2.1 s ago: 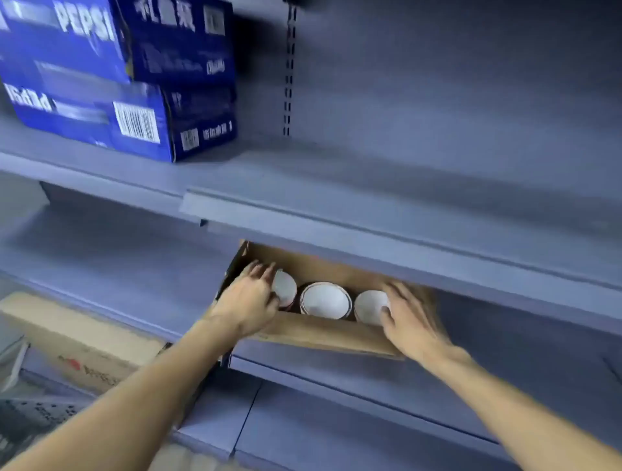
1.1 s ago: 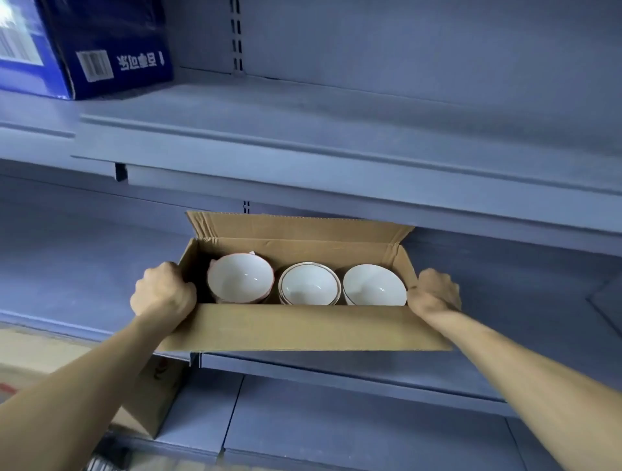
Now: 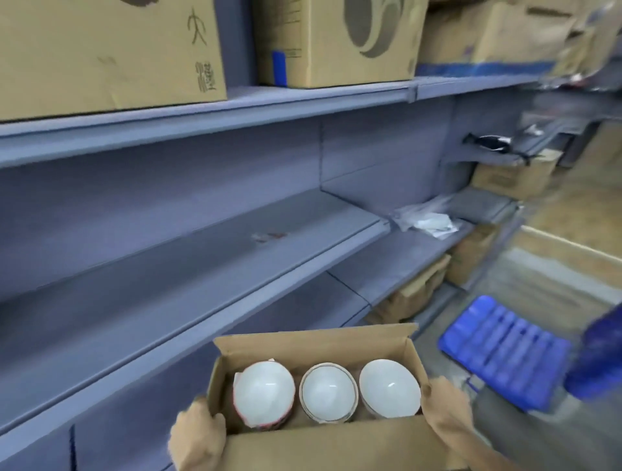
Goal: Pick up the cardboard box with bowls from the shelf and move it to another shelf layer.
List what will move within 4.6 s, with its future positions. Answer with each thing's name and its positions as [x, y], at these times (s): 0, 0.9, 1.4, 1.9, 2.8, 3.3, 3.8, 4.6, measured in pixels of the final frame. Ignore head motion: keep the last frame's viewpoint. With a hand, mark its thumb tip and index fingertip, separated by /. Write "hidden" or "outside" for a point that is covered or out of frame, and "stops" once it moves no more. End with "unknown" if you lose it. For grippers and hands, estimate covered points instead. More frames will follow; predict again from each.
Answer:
cardboard box with bowls: [323, 400] [536, 288] [533, 224] [475, 200] [404, 218] [395, 240] [395, 244] [401, 243]
left hand: [216, 422]/[207, 405] [421, 251]/[420, 249] [442, 208]/[438, 207] [408, 201]/[403, 201] [361, 237]/[356, 240] [358, 266]/[352, 266] [360, 270]/[353, 270] [357, 271]/[355, 272]
right hand: [433, 390]/[430, 394] outside outside [546, 203]/[545, 208] [436, 207]/[438, 211] [422, 224]/[424, 229] [418, 229]/[420, 232] [416, 231]/[421, 232]

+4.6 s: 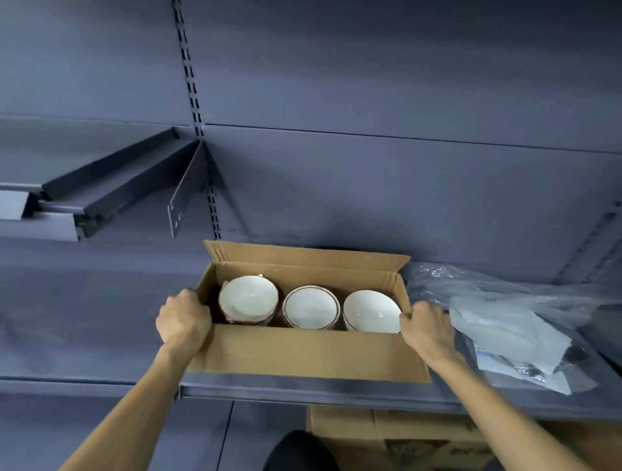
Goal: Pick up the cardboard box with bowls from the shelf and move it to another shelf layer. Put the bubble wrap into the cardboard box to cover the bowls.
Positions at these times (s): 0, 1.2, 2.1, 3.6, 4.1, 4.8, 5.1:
cardboard box with bowls: [306, 313] [338, 318] stops
large clear bubble wrap: [505, 291] [505, 291] [505, 291] [385, 244] [339, 262] [331, 294] [334, 279]
left hand: [193, 309]/[194, 309] [230, 311]/[231, 312] [370, 285]/[379, 275] [332, 250]/[342, 238] [261, 265]/[284, 239] [255, 281]/[276, 267] [284, 284]/[274, 264]
right hand: [411, 316]/[415, 326] [452, 322]/[452, 329] [455, 301]/[454, 320] [417, 261]/[423, 224] [426, 271]/[416, 258] [402, 304]/[396, 282] [414, 279]/[412, 277]

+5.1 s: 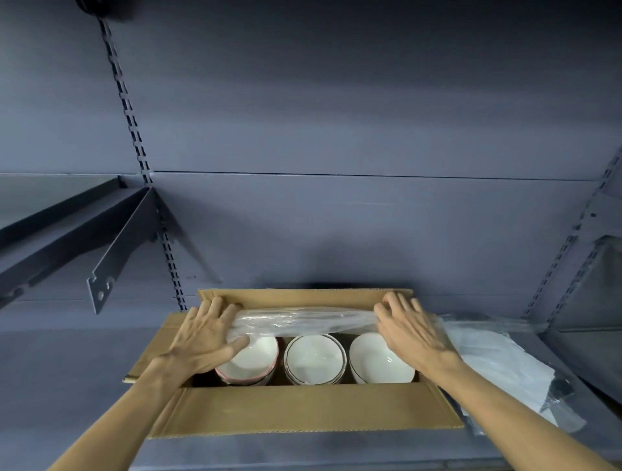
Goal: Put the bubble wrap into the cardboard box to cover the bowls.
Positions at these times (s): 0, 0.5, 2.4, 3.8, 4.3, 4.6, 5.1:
large clear bubble wrap: [306, 321] [301, 315] [292, 329] [281, 343] [285, 343] [285, 343] hidden
left hand: [246, 338]/[237, 313] [226, 324]/[233, 308] [245, 309]/[246, 312] unknown
right hand: [387, 320]/[384, 317] [402, 326]/[366, 308] [354, 326]/[370, 338] [290, 311]/[292, 337] [344, 318]/[375, 344] [355, 319]/[365, 342] [409, 318]/[405, 323]

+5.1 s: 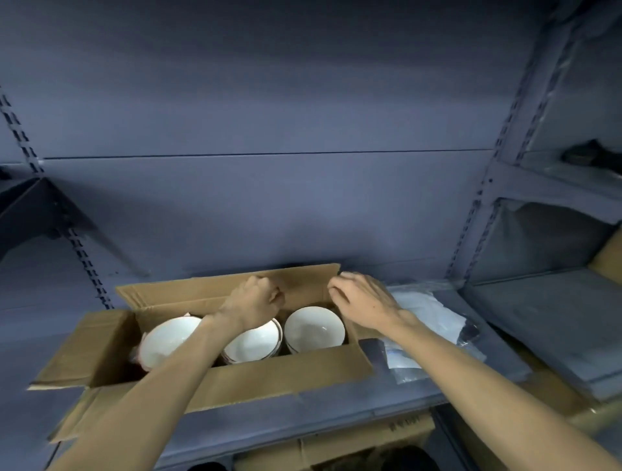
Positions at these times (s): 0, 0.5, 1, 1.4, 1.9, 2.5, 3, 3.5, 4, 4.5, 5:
narrow clear bubble wrap: [423, 287] [423, 287] [400, 284] [413, 251] [300, 265] [226, 354] hidden hidden hidden hidden hidden
left hand: [276, 295]/[270, 301] [381, 282]/[378, 274] [362, 291]/[358, 290] [366, 244]/[374, 229] [224, 277]/[238, 270] [151, 360]/[172, 350] [214, 351]/[196, 380] [197, 351]/[182, 372] [186, 342]/[170, 358] [283, 305]/[283, 315] [344, 310]/[351, 309]
right hand: [336, 287]/[335, 293] [434, 289]/[423, 279] [436, 292]/[429, 267] [452, 266]/[451, 263] [368, 270]/[360, 268] [290, 346]/[290, 344] [299, 342]/[301, 357] [289, 324]/[328, 349] [285, 323]/[318, 361] [384, 293]/[377, 295] [423, 342]/[422, 318]

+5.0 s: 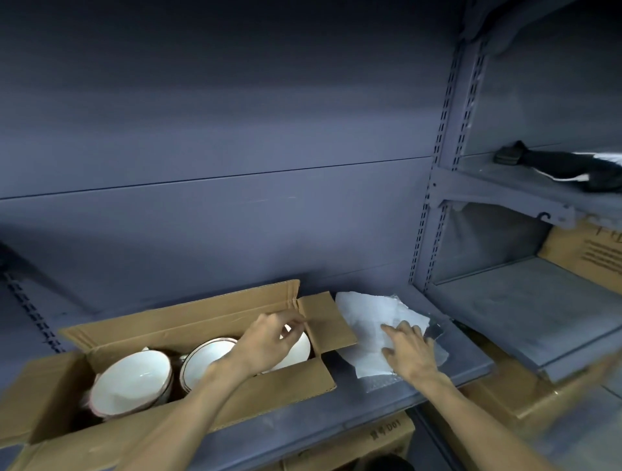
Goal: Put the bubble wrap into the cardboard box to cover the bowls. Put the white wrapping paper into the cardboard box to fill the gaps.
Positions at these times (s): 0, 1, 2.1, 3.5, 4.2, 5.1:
creased white wrapping paper: [377, 323] [238, 320] [264, 309] [246, 312] stops
white wrapping paper: hidden hidden hidden [243, 285] [150, 323] [151, 340]
left hand: [300, 326]/[308, 325] [210, 317]/[211, 316] [229, 318]/[219, 327] [234, 301]/[233, 270] [116, 329]/[108, 321] [116, 351]/[117, 342]
right hand: [385, 348]/[383, 324] [277, 342]/[275, 339] [295, 304]/[298, 309] [264, 290]/[256, 277] [352, 338]/[360, 330] [356, 346]/[358, 331]

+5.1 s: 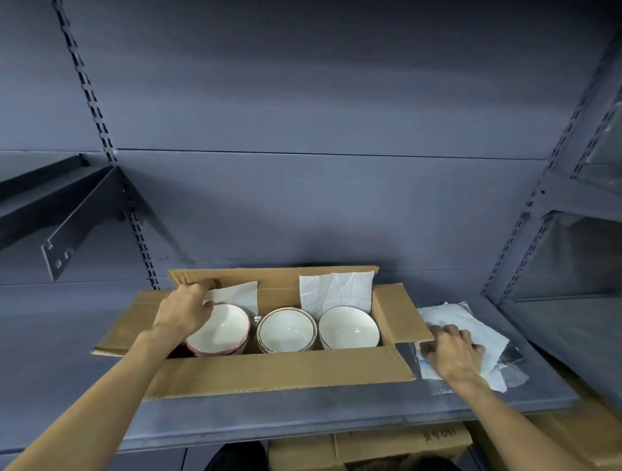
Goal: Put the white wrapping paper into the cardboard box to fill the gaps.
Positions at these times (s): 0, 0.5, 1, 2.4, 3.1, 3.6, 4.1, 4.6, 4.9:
white wrapping paper: [233, 296] [231, 294] [206, 290] [206, 290] [206, 290] [225, 289] [212, 292] [208, 297] [208, 297]
white wrapping paper: [466, 333] [454, 287] [311, 278] [280, 291] [281, 302] [279, 297] [272, 295] [253, 298] [253, 298]
left hand: [209, 298]/[210, 291] [198, 298]/[199, 286] [208, 293]/[210, 276] [250, 301]/[246, 303] [252, 290]/[241, 294] [204, 288]/[190, 281] [184, 301]/[192, 286] [332, 285]/[334, 274] [411, 301]/[413, 289]
right hand: [425, 345]/[428, 331] [474, 294]/[472, 296] [344, 253]/[335, 235] [313, 303]/[318, 306] [308, 295]/[318, 302] [308, 289]/[317, 301] [305, 295]/[314, 303] [410, 280]/[409, 282] [463, 351]/[470, 330]

